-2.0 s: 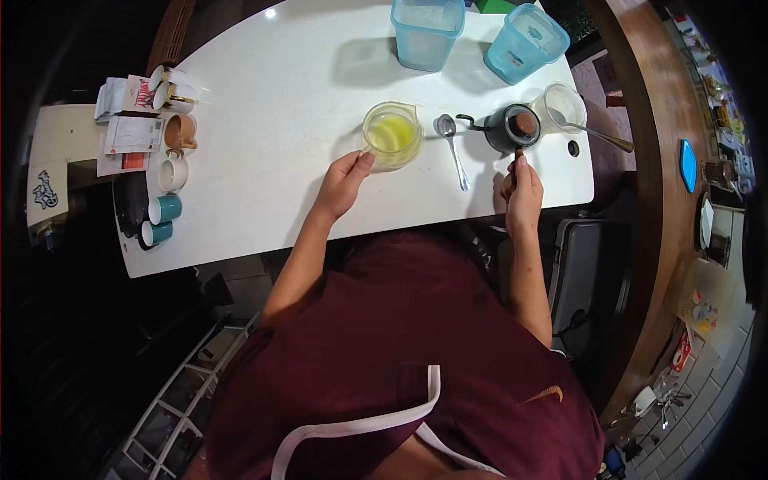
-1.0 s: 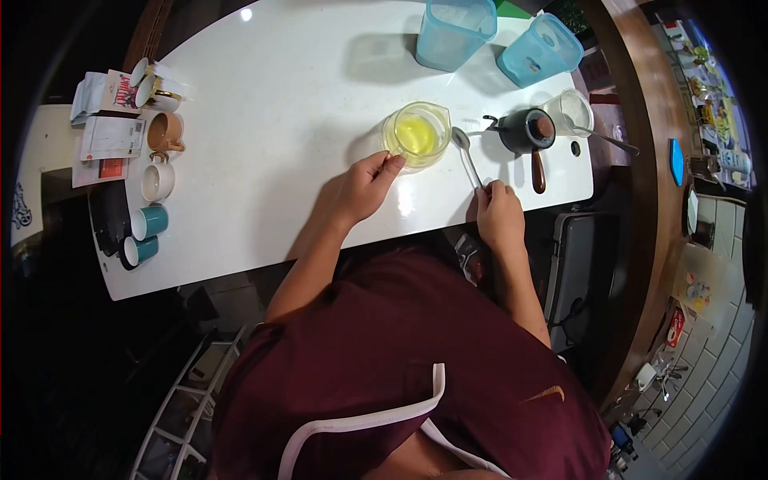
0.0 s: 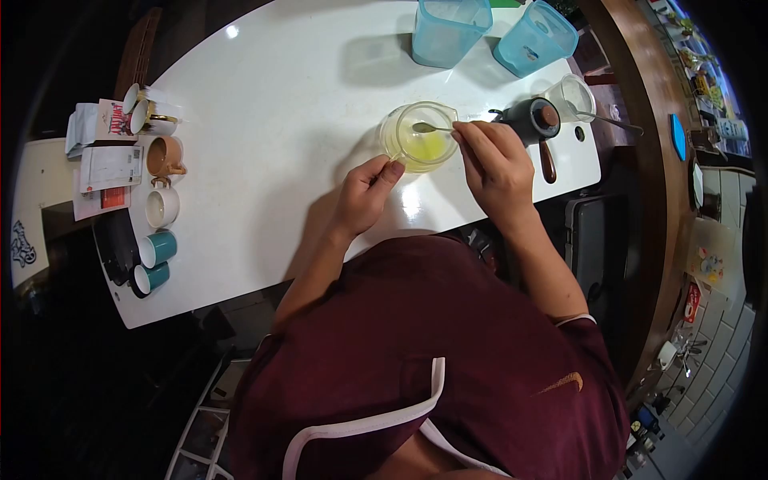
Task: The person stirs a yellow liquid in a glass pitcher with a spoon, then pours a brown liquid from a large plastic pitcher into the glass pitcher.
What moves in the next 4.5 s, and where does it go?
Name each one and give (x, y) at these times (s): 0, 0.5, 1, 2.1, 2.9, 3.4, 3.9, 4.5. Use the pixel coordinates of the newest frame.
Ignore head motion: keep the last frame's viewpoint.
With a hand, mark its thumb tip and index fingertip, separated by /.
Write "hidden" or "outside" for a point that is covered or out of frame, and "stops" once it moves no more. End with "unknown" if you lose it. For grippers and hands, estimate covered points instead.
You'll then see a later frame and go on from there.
clear glass pitcher with handle: (420, 136) (421, 140) (422, 141) (415, 138) (417, 142) (412, 146) stops
small metal spoon: (439, 128) (424, 139) (437, 127) (417, 135) (415, 127) (423, 149) (419, 129) (434, 138)
left hand: (401, 160)/(392, 184) (400, 163)/(399, 185) (399, 167)/(395, 190) (392, 164)/(389, 188) (393, 166)/(389, 190) (389, 170)/(393, 189) unknown
right hand: (459, 138)/(462, 124) (444, 141)/(446, 126) (454, 128)/(457, 114) (440, 122)/(438, 111) (441, 118)/(440, 105) (439, 129)/(435, 117) (439, 133)/(433, 114) (446, 133)/(438, 116)

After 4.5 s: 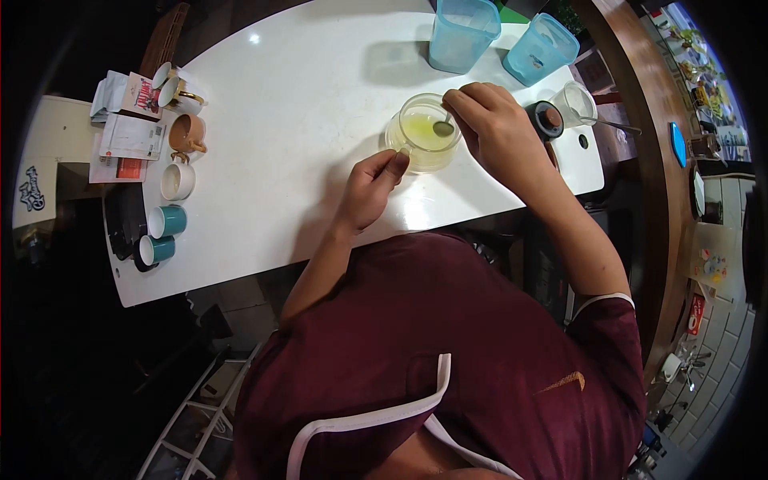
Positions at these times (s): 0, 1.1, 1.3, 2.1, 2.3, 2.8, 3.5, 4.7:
small metal spoon: (446, 121) (414, 120) (433, 123) (437, 133) (421, 121) (432, 130) (419, 124) (433, 125)
right hand: (458, 114)/(451, 97) (432, 117)/(427, 101) (442, 119)/(433, 102) (443, 121)/(439, 106) (434, 110)/(434, 97) (438, 118)/(433, 104) (426, 105)/(426, 96) (437, 113)/(432, 100)

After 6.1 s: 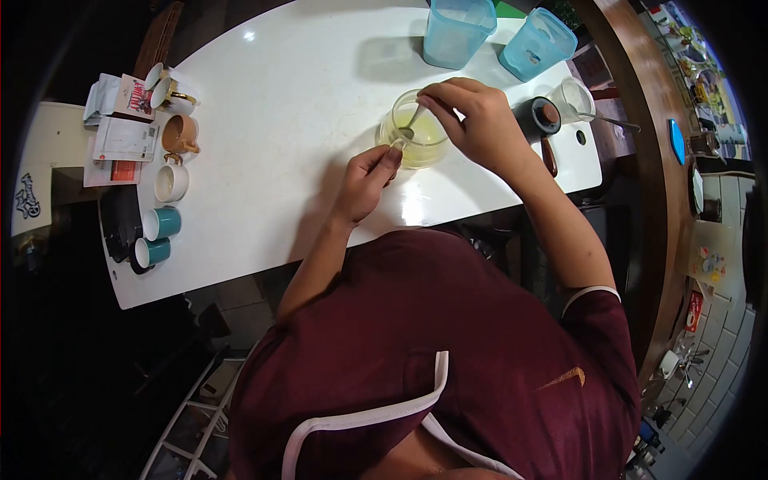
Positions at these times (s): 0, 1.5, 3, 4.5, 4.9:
clear glass pitcher with handle: (414, 130) (437, 131) stops
small metal spoon: (415, 118) (449, 140) (442, 124) stops
large long-handled metal spoon: (602, 119) (602, 119) (614, 121) (532, 125) (529, 130)
left hand: (396, 147)/(394, 170) (422, 147)/(420, 168) (408, 139)/(416, 157) (378, 155)/(384, 164) (377, 154)/(388, 164)
right hand: (427, 105)/(427, 96) (475, 124)/(479, 112) (636, 125)/(625, 123) (581, 143)/(566, 135) (577, 149)/(562, 139)

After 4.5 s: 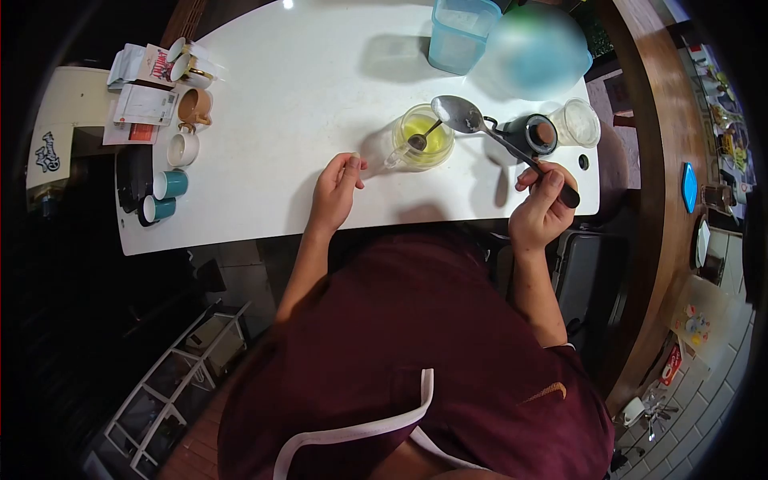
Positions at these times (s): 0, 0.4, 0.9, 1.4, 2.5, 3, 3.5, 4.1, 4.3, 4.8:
large long-handled metal spoon: (506, 145) (502, 149) (503, 154) (492, 163) (602, 144) (604, 146) (633, 164) (496, 160) (497, 161) (634, 167)
left hand: (357, 153)/(365, 161) (357, 152)/(369, 162) (361, 150)/(374, 162) (364, 149)/(377, 161) (372, 134)/(384, 151) (368, 137)/(382, 152) (365, 134)/(380, 151) (343, 151)/(362, 165) (341, 151)/(361, 165) (367, 147)/(379, 160)
right hand: (556, 171)/(542, 160) (549, 177)/(536, 164) (547, 185)/(536, 169) (529, 197)/(520, 185) (619, 143)/(613, 143) (627, 149)/(617, 148) (667, 188)/(654, 181) (529, 194)/(523, 186) (530, 200)/(525, 190) (659, 192)/(650, 182)

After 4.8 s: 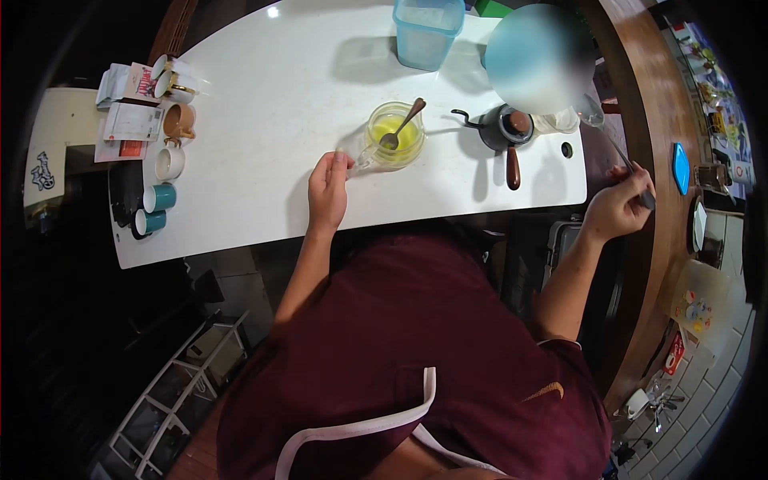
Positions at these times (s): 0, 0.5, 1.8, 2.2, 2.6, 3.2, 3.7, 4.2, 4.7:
large long-handled metal spoon: (616, 148) (585, 126) (514, 133) (508, 141) (602, 133) (579, 126) (580, 132) stops
left hand: (337, 150)/(351, 161) (372, 155)/(372, 163) (335, 149)/(352, 168) (321, 153)/(339, 172) (336, 140)/(351, 162) (355, 105)/(355, 110) (422, 98)/(420, 88) (406, 98)/(403, 88) (389, 89)/(392, 81)
right hand: (644, 172)/(635, 162) (597, 123)/(593, 123) (568, 163)/(554, 153) (557, 167)/(542, 161) (631, 147)/(622, 145) (600, 129)/(595, 132) (514, 159)/(501, 167) (518, 153)/(503, 161) (509, 153)/(494, 161)

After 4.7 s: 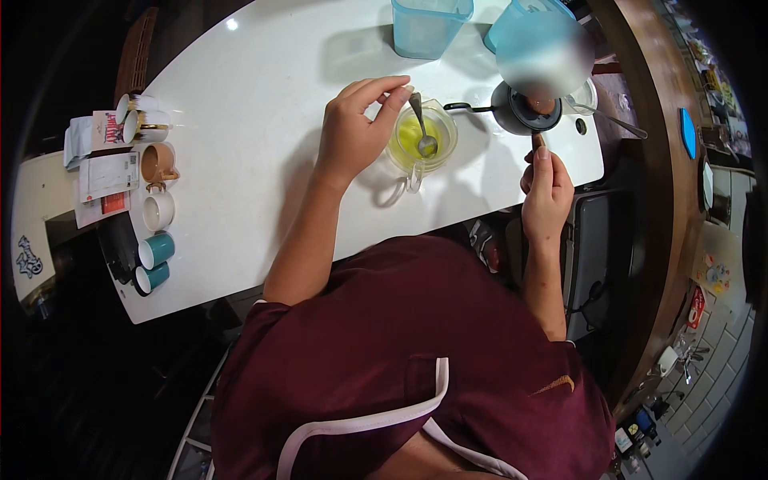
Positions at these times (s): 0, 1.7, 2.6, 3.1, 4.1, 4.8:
black gooseneck kettle with wooden handle: (527, 107) (532, 113) (551, 123) (550, 117) (560, 121) (556, 118)
left hand: (405, 91)/(406, 80) (376, 92)/(378, 94) (388, 90)/(390, 92) (382, 88)/(385, 92) (397, 89)/(395, 88) (404, 93)/(401, 92)
right hand: (543, 148)/(526, 158) (544, 158)/(530, 162) (559, 169)/(544, 172) (557, 163)/(544, 165) (568, 169)/(555, 169) (564, 167)/(551, 168)

